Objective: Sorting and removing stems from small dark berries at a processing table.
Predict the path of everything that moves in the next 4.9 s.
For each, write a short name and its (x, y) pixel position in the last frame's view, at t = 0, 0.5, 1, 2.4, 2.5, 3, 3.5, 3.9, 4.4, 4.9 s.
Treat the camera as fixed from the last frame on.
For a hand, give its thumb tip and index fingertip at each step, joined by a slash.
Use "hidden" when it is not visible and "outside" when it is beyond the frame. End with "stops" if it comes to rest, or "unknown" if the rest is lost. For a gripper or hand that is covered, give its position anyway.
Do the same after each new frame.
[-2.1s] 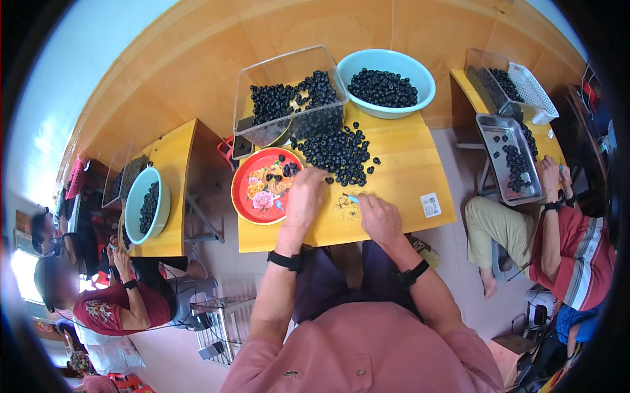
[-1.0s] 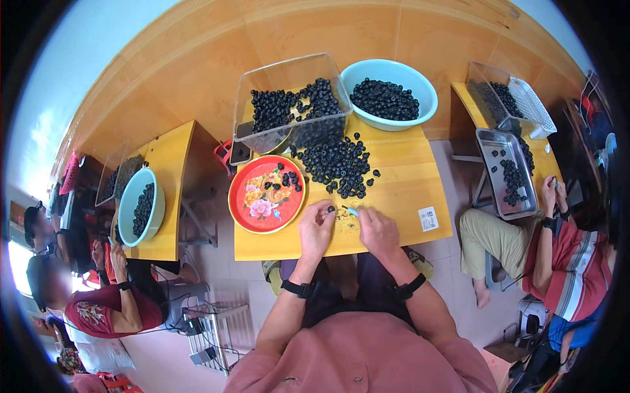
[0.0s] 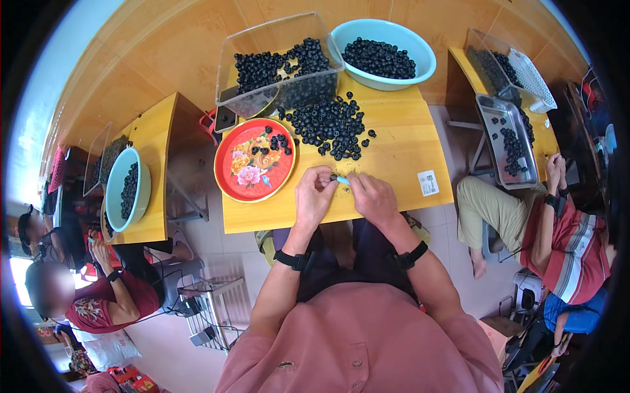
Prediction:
small dark berry: (333, 177) (329, 177) (329, 178) (261, 163) stops
small dark berry: hidden hidden hidden (320, 173) (320, 173) (319, 173) (332, 175) (333, 177) (333, 176) (324, 172)
left hand: (335, 182)/(328, 170) (331, 181)/(323, 173) (330, 179)/(328, 174) (326, 174)/(323, 168) (324, 175)/(321, 170) (322, 177)/(320, 169) (334, 179)/(327, 167) (335, 182)/(329, 167) (334, 180)/(327, 169) (324, 176)/(322, 169)

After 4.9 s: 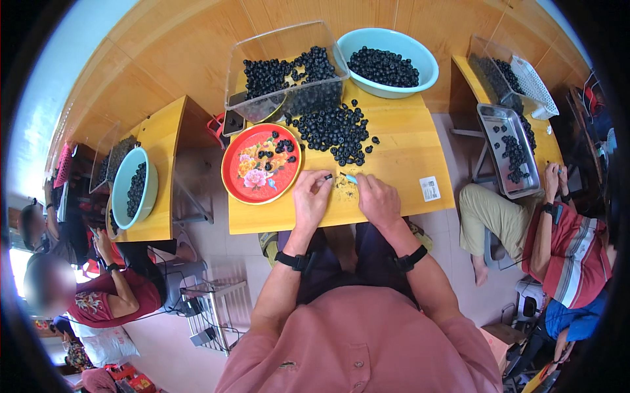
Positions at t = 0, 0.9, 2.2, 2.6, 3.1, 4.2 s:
small dark berry: (328, 177) (291, 161) stops
small dark berry: hidden (328, 159) (338, 181) (339, 180) (334, 179) (331, 178)
left hand: (328, 181)/(326, 174) (329, 164)/(328, 155) (339, 185)/(335, 171) (339, 185)/(335, 172) (336, 181)/(327, 172) (336, 183)/(333, 174)

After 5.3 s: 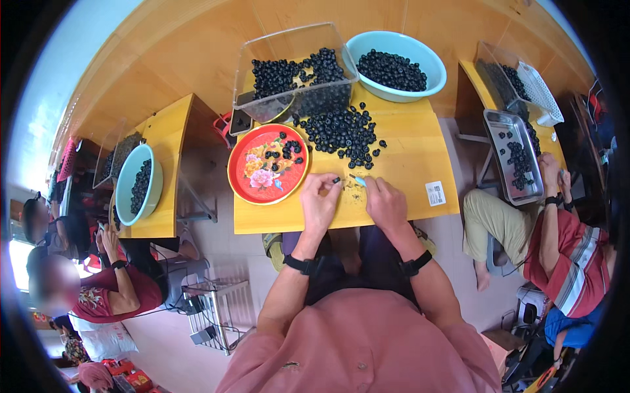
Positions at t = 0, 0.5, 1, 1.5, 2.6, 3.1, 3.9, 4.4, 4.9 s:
small blue-handled knife: (359, 181) (369, 173) (365, 176) (357, 182) (360, 176) (363, 176) (369, 172) (359, 181) (356, 182)
small dark berry: (337, 180) (273, 170) stops
small dark berry: hidden hidden (357, 168) (357, 168) (357, 168) (357, 168) (352, 164) (345, 178) (347, 179)
left hand: (336, 183)/(332, 175) (345, 169)/(340, 159) (344, 176)/(340, 169) (346, 182)/(342, 169) (347, 182)/(339, 170) (331, 178)/(328, 172) (352, 170)/(348, 161) (346, 182)/(343, 170) (348, 185)/(344, 171)

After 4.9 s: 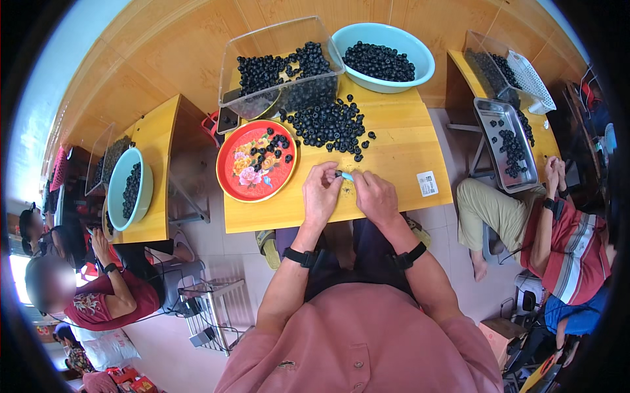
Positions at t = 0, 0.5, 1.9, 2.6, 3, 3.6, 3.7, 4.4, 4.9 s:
small dark berry: (338, 173) (334, 171) (275, 164) stops
small dark berry: hidden hidden (328, 164) (334, 174) stops

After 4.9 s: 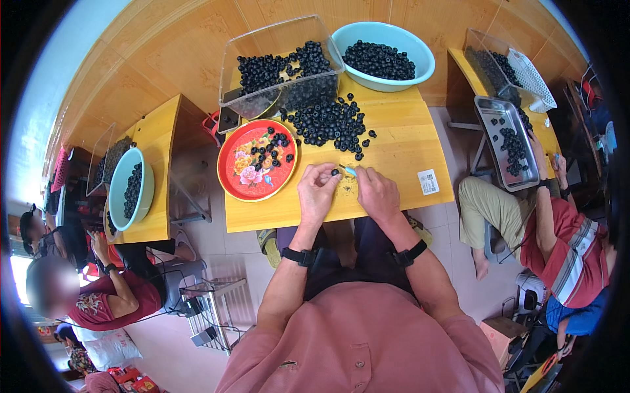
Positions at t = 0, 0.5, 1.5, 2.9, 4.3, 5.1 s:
small dark berry: hidden hidden hidden hidden (323, 158) (337, 173)
left hand: (339, 175)/(333, 166) (337, 175)/(332, 170) (339, 177)/(334, 164) (304, 145)/(300, 135) (326, 161)/(321, 155) (338, 177)/(332, 165)

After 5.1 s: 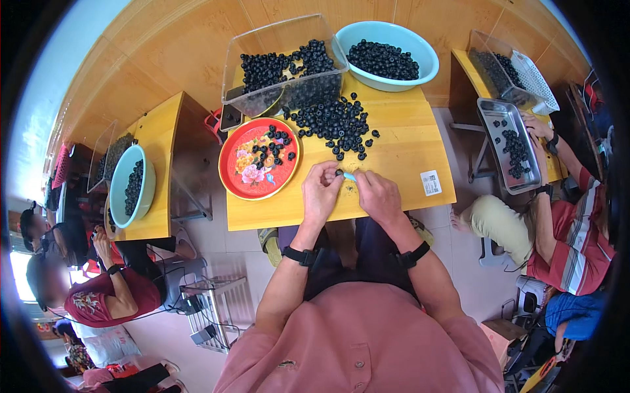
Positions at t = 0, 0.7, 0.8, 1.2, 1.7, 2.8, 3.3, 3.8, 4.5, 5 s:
small dark berry: (339, 173) (334, 172) (334, 172) (334, 171) (288, 153) hidden hidden hidden hidden hidden
left hand: (340, 176)/(334, 164) (338, 176)/(331, 167) (338, 176)/(331, 166) (338, 175)/(336, 167) (289, 158)/(286, 146) (341, 174)/(336, 163) (342, 176)/(337, 163) (341, 173)/(332, 163) (299, 145)/(298, 136) (330, 155)/(329, 147)

